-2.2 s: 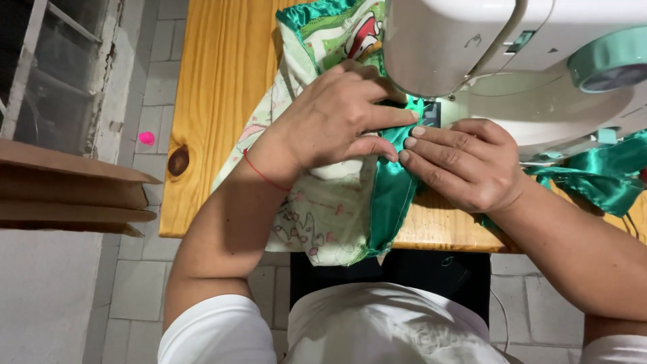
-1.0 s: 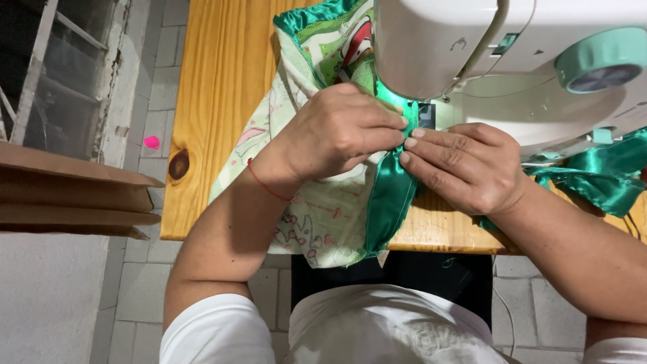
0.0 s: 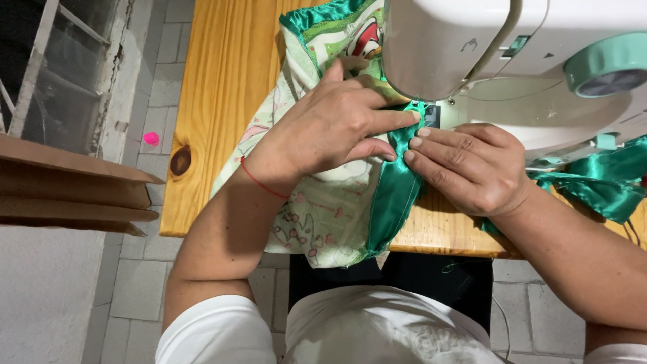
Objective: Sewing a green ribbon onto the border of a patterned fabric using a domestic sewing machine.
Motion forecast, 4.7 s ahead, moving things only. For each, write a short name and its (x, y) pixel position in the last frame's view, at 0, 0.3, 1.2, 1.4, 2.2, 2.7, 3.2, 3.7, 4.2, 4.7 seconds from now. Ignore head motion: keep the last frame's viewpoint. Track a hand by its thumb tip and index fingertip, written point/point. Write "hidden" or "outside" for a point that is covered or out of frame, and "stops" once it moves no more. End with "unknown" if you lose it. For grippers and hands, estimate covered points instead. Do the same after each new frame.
patterned fabric with green satin ribbon border: (340, 175) (340, 174) (339, 172) (338, 173) (324, 167) (327, 159) (324, 158) (325, 157) (334, 175) (335, 178)
left hand: (392, 156)/(415, 115) (390, 157)/(415, 113) (388, 164)/(415, 117) (389, 164)/(415, 114) (403, 136)/(411, 123) (415, 160)/(425, 149) (409, 178)/(422, 164) (406, 183)/(422, 168) (376, 157)/(416, 120) (374, 155)/(417, 117)
right hand: (412, 161)/(408, 158) (415, 158)/(408, 154) (416, 154)/(405, 147) (416, 153)/(407, 145) (419, 167)/(425, 153) (423, 177)/(422, 173) (431, 163)/(434, 171) (421, 169)/(425, 175) (419, 170)/(410, 166) (422, 165)/(411, 162)

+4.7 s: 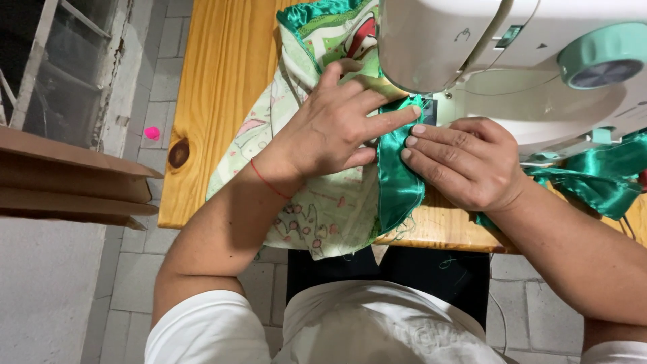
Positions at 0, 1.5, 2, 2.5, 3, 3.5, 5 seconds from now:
patterned fabric with green satin ribbon border: (331, 170) (332, 170) (323, 151) (321, 151) (324, 148) (322, 148) (331, 167)
left hand: (371, 149)/(412, 110) (373, 147)/(411, 103) (411, 142)/(418, 137) (402, 138)/(412, 127) (407, 159)/(418, 150) (409, 179)/(414, 166) (374, 158)/(415, 105)
right hand: (416, 157)/(406, 154) (413, 151)/(406, 146) (428, 147)/(432, 151) (414, 159)/(414, 159) (421, 161)/(424, 167) (411, 161)/(422, 172) (412, 160)/(405, 158)

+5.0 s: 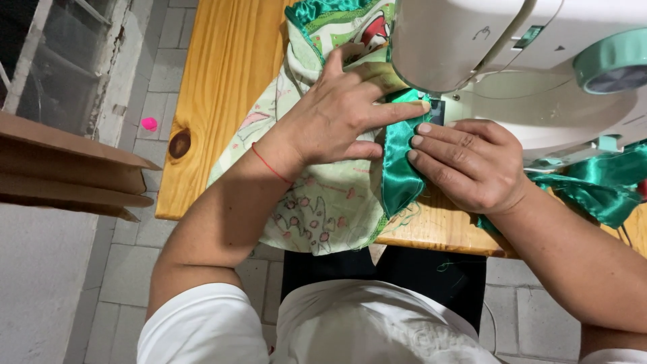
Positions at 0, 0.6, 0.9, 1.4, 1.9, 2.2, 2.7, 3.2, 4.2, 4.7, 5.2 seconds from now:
patterned fabric with green satin ribbon border: (336, 165) (336, 164) (336, 164) (334, 162) (327, 167) (322, 163) (319, 165) (322, 166) (341, 166) (348, 158) (351, 151)
left hand: (378, 157)/(423, 105) (376, 156)/(427, 107) (375, 157)/(427, 106) (375, 147)/(427, 103) (392, 127)/(428, 118) (405, 142)/(416, 141) (387, 113)/(412, 122) (404, 129)/(418, 114) (393, 146)/(416, 141) (401, 135)/(418, 126) (414, 147)/(423, 142)
right hand: (419, 160)/(412, 158) (418, 154)/(414, 154) (419, 154)/(413, 151) (420, 153)/(412, 147) (400, 203)/(417, 202) (395, 232)/(384, 222) (357, 205)/(352, 200) (419, 167)/(411, 157) (425, 236)/(442, 253) (427, 158)/(427, 157) (432, 170)/(431, 160)

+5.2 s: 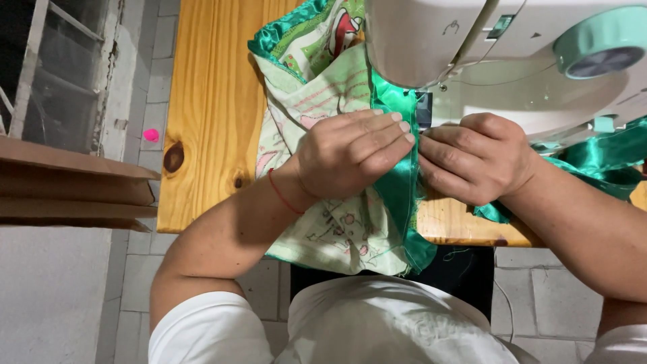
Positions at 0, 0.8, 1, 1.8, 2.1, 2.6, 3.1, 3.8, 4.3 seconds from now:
patterned fabric with green satin ribbon border: (339, 154) (336, 154) (335, 154) (335, 168) (335, 168) (335, 168) (335, 167) (336, 166) (337, 157)
left hand: (402, 145)/(410, 140) (406, 167)/(400, 160) (405, 156)/(393, 163) (368, 166)/(404, 107) (368, 166)/(404, 106) (366, 164)/(410, 105) (367, 160)/(409, 103) (375, 151)/(406, 97) (383, 135)/(403, 119)
right hand: (421, 168)/(421, 156) (421, 164)/(429, 161) (415, 160)/(414, 155) (413, 161)/(401, 151) (413, 156)/(403, 150) (411, 151)/(403, 146) (410, 146)/(403, 144) (408, 147)/(401, 140) (417, 146)/(417, 144)

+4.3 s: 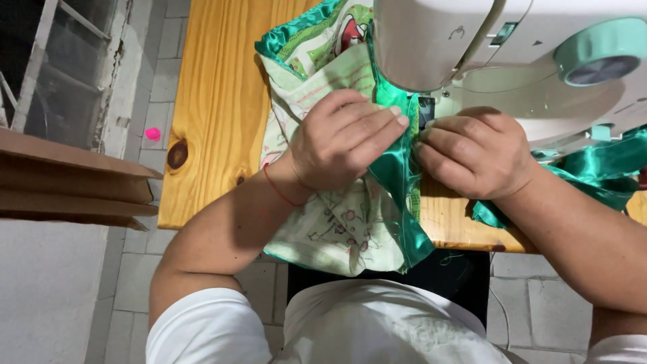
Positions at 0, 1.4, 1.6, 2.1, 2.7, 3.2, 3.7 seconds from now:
left hand: (387, 136)/(407, 121) (372, 167)/(406, 114) (372, 161)/(409, 115) (375, 156)/(412, 110) (376, 153)/(410, 107) (375, 153)/(410, 103) (407, 147)/(418, 140)
right hand: (420, 148)/(420, 146) (413, 158)/(404, 153) (414, 156)/(405, 153) (413, 154)/(408, 150) (416, 151)/(407, 144) (418, 148)/(408, 143) (426, 153)/(430, 148)

